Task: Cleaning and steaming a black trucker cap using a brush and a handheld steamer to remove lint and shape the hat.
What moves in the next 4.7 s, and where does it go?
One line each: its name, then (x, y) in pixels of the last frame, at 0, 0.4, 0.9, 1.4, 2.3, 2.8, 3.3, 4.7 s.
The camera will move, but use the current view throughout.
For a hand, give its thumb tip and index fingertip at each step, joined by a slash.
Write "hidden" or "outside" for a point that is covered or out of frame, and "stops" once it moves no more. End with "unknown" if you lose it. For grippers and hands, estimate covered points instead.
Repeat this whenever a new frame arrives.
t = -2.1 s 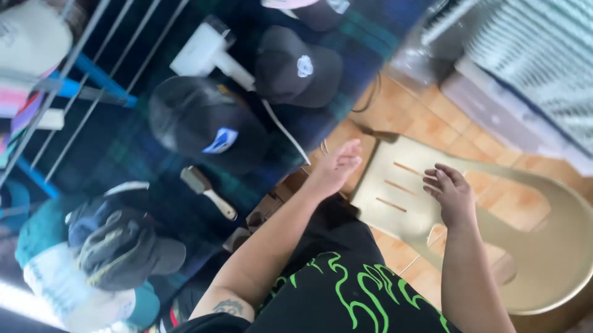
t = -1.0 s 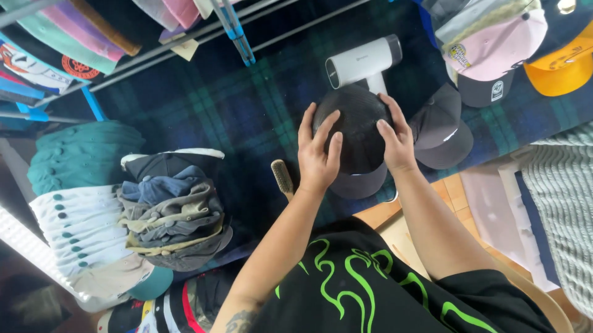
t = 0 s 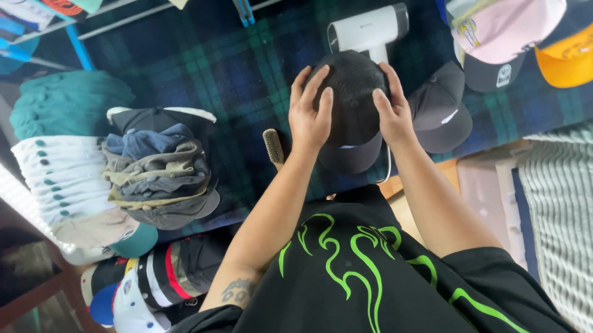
black trucker cap with blue bird patch: (349, 109) (356, 105) (352, 120) (368, 146) (373, 151) (375, 152) (381, 163) (389, 167)
left hand: (327, 91)/(326, 71) (328, 84)/(322, 64) (317, 93)/(314, 74) (317, 125)/(313, 99) (323, 135)/(318, 106) (318, 138)/(321, 104) (334, 151)/(325, 109) (289, 152)/(276, 143)
right hand: (374, 91)/(379, 66) (379, 86)/(380, 59) (373, 85)/(363, 66) (386, 88)/(369, 73) (393, 89)/(376, 75) (392, 93)/(374, 77) (398, 96)/(382, 81) (412, 95)/(411, 78)

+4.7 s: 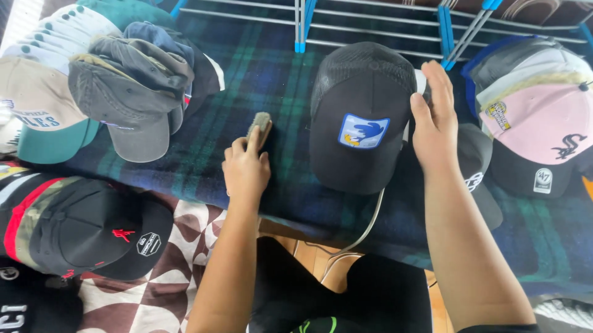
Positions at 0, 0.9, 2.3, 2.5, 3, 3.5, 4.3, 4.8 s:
wooden brush: (258, 137) (376, 167) (424, 53) (407, 66) (363, 141) (315, 138) (372, 194) (413, 177)
left hand: (265, 156)/(257, 131) (376, 187)/(360, 147) (320, 156)/(319, 143) (318, 154)/(318, 144) (295, 153)/(316, 142) (268, 155)/(314, 146) (262, 154)/(310, 147) (263, 153)/(310, 146)
right hand: (418, 95)/(421, 69) (362, 195)/(386, 140) (456, 80)/(431, 58) (446, 92)/(413, 78) (405, 161)/(363, 152) (336, 158)/(321, 148) (403, 202)/(384, 188) (416, 205)/(421, 177)

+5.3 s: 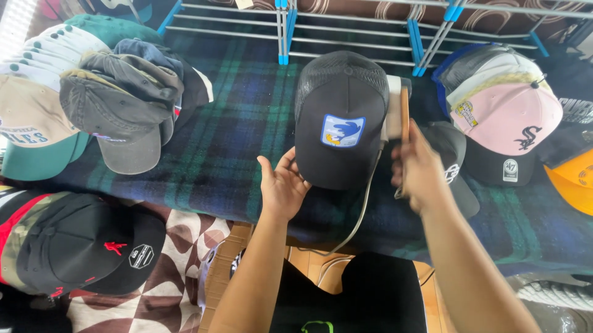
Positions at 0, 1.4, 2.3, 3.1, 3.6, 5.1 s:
black trucker cap with blue bird patch: (341, 118) (339, 126) (341, 124) (338, 130) (345, 124) (340, 118)
wooden brush: (400, 125) (345, 83) (328, 53) (284, 116) (345, 45) (387, 206)
left hand: (257, 159)/(299, 150) (304, 158)/(306, 146) (309, 165)/(309, 149) stops
right hand: (404, 149)/(412, 126) (387, 88)/(353, 81) (379, 48)/(334, 58) (295, 103)/(295, 96) (382, 26)/(369, 42) (405, 225)/(398, 205)

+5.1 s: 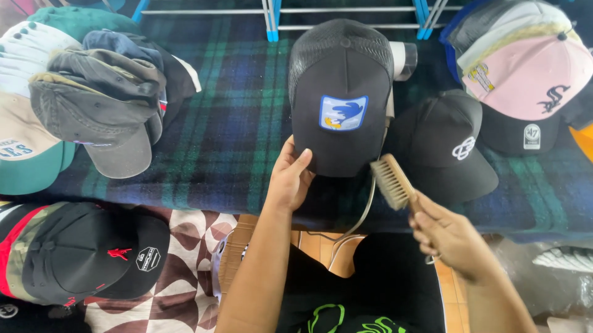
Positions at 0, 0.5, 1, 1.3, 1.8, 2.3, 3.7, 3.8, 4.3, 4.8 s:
wooden brush: (398, 189) (399, 115) (404, 93) (397, 108) (416, 66) (399, 20) (378, 11) (402, 36) (361, 161) (305, 157)
left hand: (308, 152)/(307, 133) (308, 150)/(306, 129) (309, 149)/(306, 129) (307, 149)/(305, 128) (307, 149)/(302, 129) (301, 147)/(294, 124) (299, 144)/(295, 121) (299, 144)/(294, 122) (295, 144)/(290, 122) (254, 141)/(290, 128)
right hand: (419, 209)/(410, 186) (394, 150)/(408, 122) (394, 129)/(411, 96) (387, 144)/(405, 116) (417, 103)/(417, 78) (426, 60)/(409, 31) (409, 32)/(389, 7) (421, 65)/(410, 35) (375, 195)/(372, 168) (336, 173)/(319, 159)

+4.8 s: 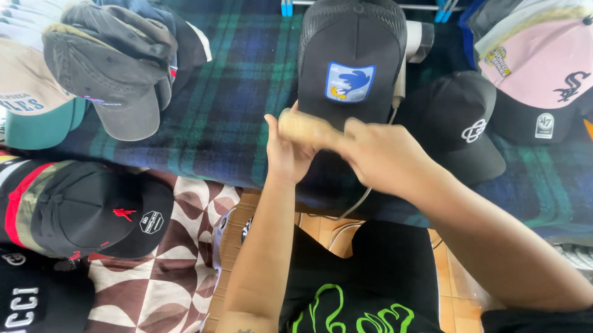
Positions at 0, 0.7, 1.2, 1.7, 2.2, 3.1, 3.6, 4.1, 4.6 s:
wooden brush: (317, 133) (355, 143) (331, 158) (264, 110) (269, 113) (264, 111) (278, 107) (279, 122) (279, 122)
white handheld steamer: (416, 44) (416, 44) (416, 44) (416, 44) (420, 43) (441, 15) (485, 120) (438, 138) (440, 136)
left hand: (266, 117)/(303, 106) (313, 152)/(325, 134) (336, 165)/(324, 140) (271, 117)/(245, 91) (272, 123)/(255, 97) (268, 123)/(251, 99) (281, 127)/(271, 96) (309, 125)/(299, 114) (316, 121)/(309, 108)
right hand: (347, 151)/(331, 137) (364, 184)/(360, 151) (400, 198)/(397, 177) (446, 139)/(448, 115) (421, 50)/(433, 47) (427, 36)/(440, 28) (473, 159)/(475, 138) (427, 167)/(436, 148) (429, 165)/(431, 156)

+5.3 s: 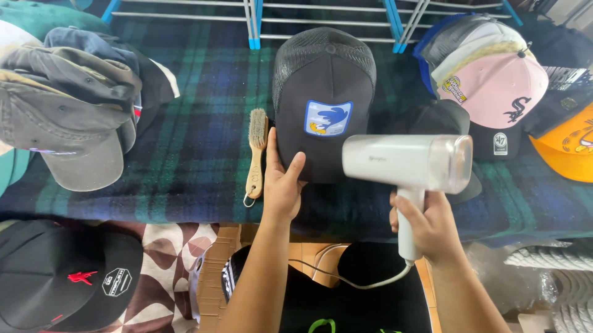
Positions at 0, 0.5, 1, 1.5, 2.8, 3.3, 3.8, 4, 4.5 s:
black trucker cap with blue bird patch: (323, 104) (324, 102) (325, 100) (327, 100) (329, 93) (327, 96) (321, 104) (322, 106) (312, 116)
white handheld steamer: (408, 168) (420, 152) (378, 183) (394, 173) (250, 170) (338, 186) (406, 131) (406, 99) (328, 81)
left hand: (298, 153)/(269, 130) (300, 154)/(269, 130) (300, 155)/(274, 130) (299, 154)/(276, 129) (239, 156)/(271, 125) (243, 156)/(277, 128) (263, 148)/(274, 128) (264, 148)/(275, 128) (274, 148)/(274, 127)
right hand: (402, 194)/(401, 175) (413, 179)/(417, 163) (376, 213)/(370, 201) (395, 202)/(388, 201) (285, 195)/(287, 126) (358, 217)/(354, 213) (396, 161)/(402, 158) (394, 132)/(403, 128) (364, 116)/(415, 104)

